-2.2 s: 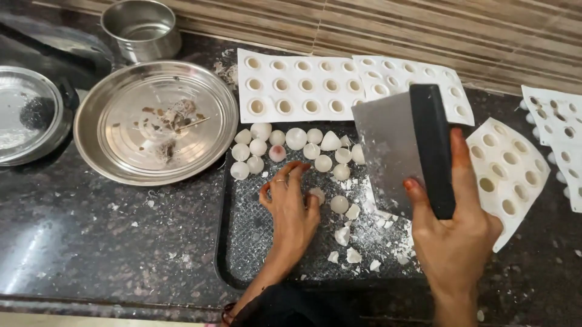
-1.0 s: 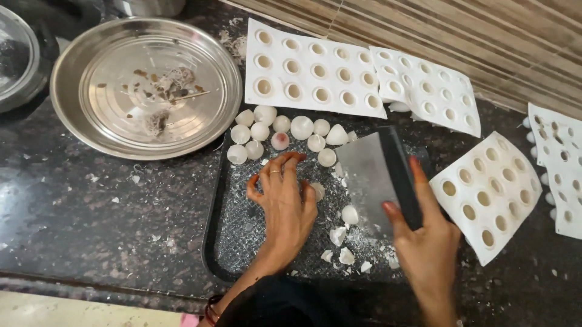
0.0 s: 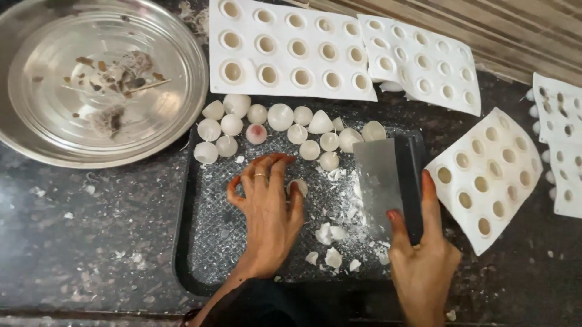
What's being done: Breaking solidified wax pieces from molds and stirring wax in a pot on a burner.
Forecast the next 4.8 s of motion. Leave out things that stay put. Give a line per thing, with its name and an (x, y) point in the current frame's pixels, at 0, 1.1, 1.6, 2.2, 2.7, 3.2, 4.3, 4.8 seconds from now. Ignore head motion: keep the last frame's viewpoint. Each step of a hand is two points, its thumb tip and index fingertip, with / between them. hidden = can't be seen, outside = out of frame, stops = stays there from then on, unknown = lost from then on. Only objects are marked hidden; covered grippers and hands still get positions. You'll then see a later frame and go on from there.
metal bench scraper with black handle: (389, 188) (444, 185) (391, 172) (387, 167) (407, 157) (397, 157) (350, 175) (336, 180)
hollow white wax shell: (297, 188) (297, 188) (297, 188) (297, 188) (299, 192) (308, 199) (294, 240) (294, 240)
left hand: (297, 188)/(291, 160) (296, 186)/(292, 160) (300, 189)/(297, 162) (298, 189)/(294, 164) (303, 192)/(302, 176) (311, 199)/(312, 183) (274, 174)/(269, 156) (278, 177)/(273, 159)
right hand: (393, 214)/(430, 175) (436, 209)/(511, 172) (397, 201)/(429, 161) (390, 189)/(423, 159) (401, 180)/(460, 158) (399, 182)/(452, 153) (360, 195)/(398, 149) (351, 207)/(375, 161)

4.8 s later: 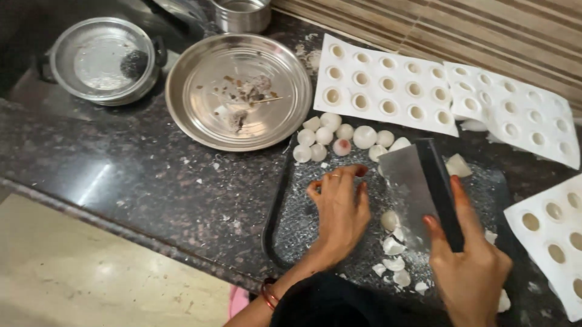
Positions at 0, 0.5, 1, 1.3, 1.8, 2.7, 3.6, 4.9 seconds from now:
metal bench scraper with black handle: (421, 194) (426, 205) (422, 199) (420, 196) outside (554, 199) (572, 200) (475, 232)
hollow white wax shell: (391, 221) (391, 221) (402, 225) (407, 226) (407, 226) (407, 226) hidden hidden
left hand: (363, 186)/(363, 170) (364, 189)/(364, 171) (364, 186)/(365, 169) (365, 188)/(366, 171) (370, 190)/(370, 173) (390, 212)/(386, 189) (369, 188)/(368, 174) (418, 245)/(408, 244)

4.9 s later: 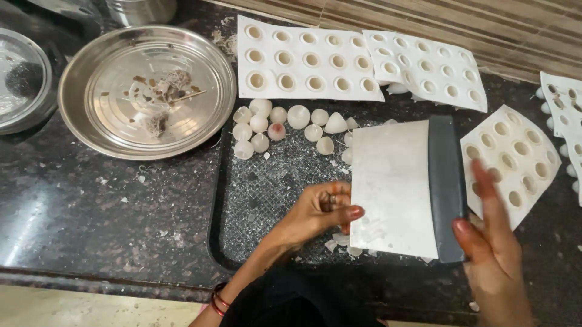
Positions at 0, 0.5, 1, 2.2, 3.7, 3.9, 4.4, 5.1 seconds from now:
metal bench scraper with black handle: (406, 189) (411, 233) (445, 199) (448, 162) (458, 188) (449, 194) (438, 153) (459, 144)
small white wax dome: (347, 156) (347, 156) (347, 156) (347, 156) hidden (350, 179) (333, 190) hidden
left hand: (359, 213)/(351, 214) (352, 218)/(359, 212) (340, 210)/(343, 191) (294, 162)/(290, 153) (346, 174)/(362, 154) (335, 189)/(352, 179) (304, 167)/(307, 154) (293, 166)/(293, 152)
right hand: (450, 230)/(456, 195) (446, 231)/(457, 205) (452, 216)/(489, 195) (444, 186)/(506, 134) (452, 206)/(521, 158) (444, 213)/(507, 165) (428, 176)/(498, 126) (409, 176)/(465, 122)

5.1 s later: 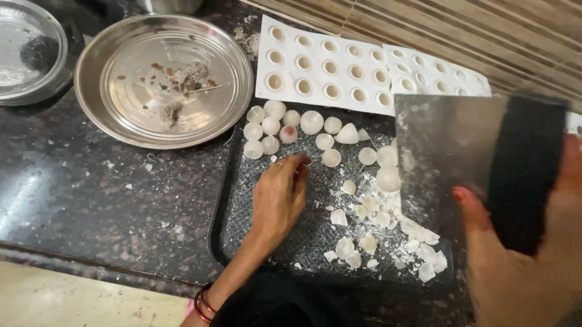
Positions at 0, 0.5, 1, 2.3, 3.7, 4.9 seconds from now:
metal bench scraper with black handle: (477, 168) (400, 184) (395, 194) (405, 184) (420, 199) (376, 193)
left hand: (303, 171)/(304, 157) (305, 171)/(305, 158) (316, 181)/(319, 172) (307, 179)/(311, 168) (345, 220)/(341, 188) (316, 180)/(313, 165)
right hand: (422, 194)/(486, 147) (403, 200)/(436, 150) (397, 208)/(435, 165) (423, 209)/(458, 172) (416, 212)/(475, 170) (387, 214)/(413, 173)

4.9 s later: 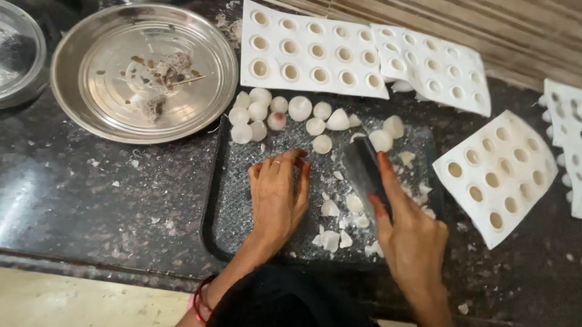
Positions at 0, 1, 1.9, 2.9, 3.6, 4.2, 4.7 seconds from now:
metal bench scraper with black handle: (366, 177) (392, 179) (391, 182) (414, 192) (423, 174) (430, 174) (403, 171)
left hand: (304, 168)/(301, 153) (308, 174)/(310, 162) (307, 176)/(309, 165) (407, 209)/(413, 164) (409, 183)/(407, 171) (416, 182)/(413, 171) (383, 181)/(389, 171)
right hand: (378, 198)/(402, 154) (394, 192)/(424, 148) (520, 77)/(524, 83) (418, 200)/(428, 164) (505, 236)/(510, 224) (506, 259)/(508, 247) (510, 256)/(514, 245)

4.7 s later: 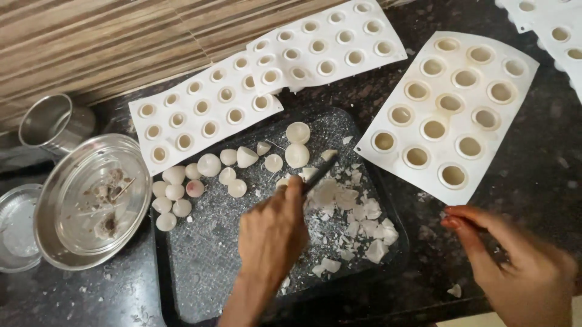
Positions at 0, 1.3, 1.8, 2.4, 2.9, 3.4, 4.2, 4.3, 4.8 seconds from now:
metal bench scraper with black handle: (314, 179) (315, 169) (290, 147) (285, 145) (300, 163) (317, 164) (339, 191) (339, 195) (316, 173)
left hand: (291, 203)/(296, 189) (289, 188)/(289, 174) (271, 178)/(256, 164) (268, 179)/(251, 158) (278, 191)/(277, 167) (305, 181)/(294, 158) (309, 222)/(317, 188) (307, 226)/(317, 193) (285, 213)/(286, 185)
right hand: (461, 225)/(462, 209) (477, 233)/(472, 215) (474, 229)/(471, 212) (487, 233)/(478, 215) (483, 235)/(477, 217) (474, 236)/(470, 218) (472, 236)/(467, 217) (478, 237)/(473, 219) (481, 233)/(474, 216)

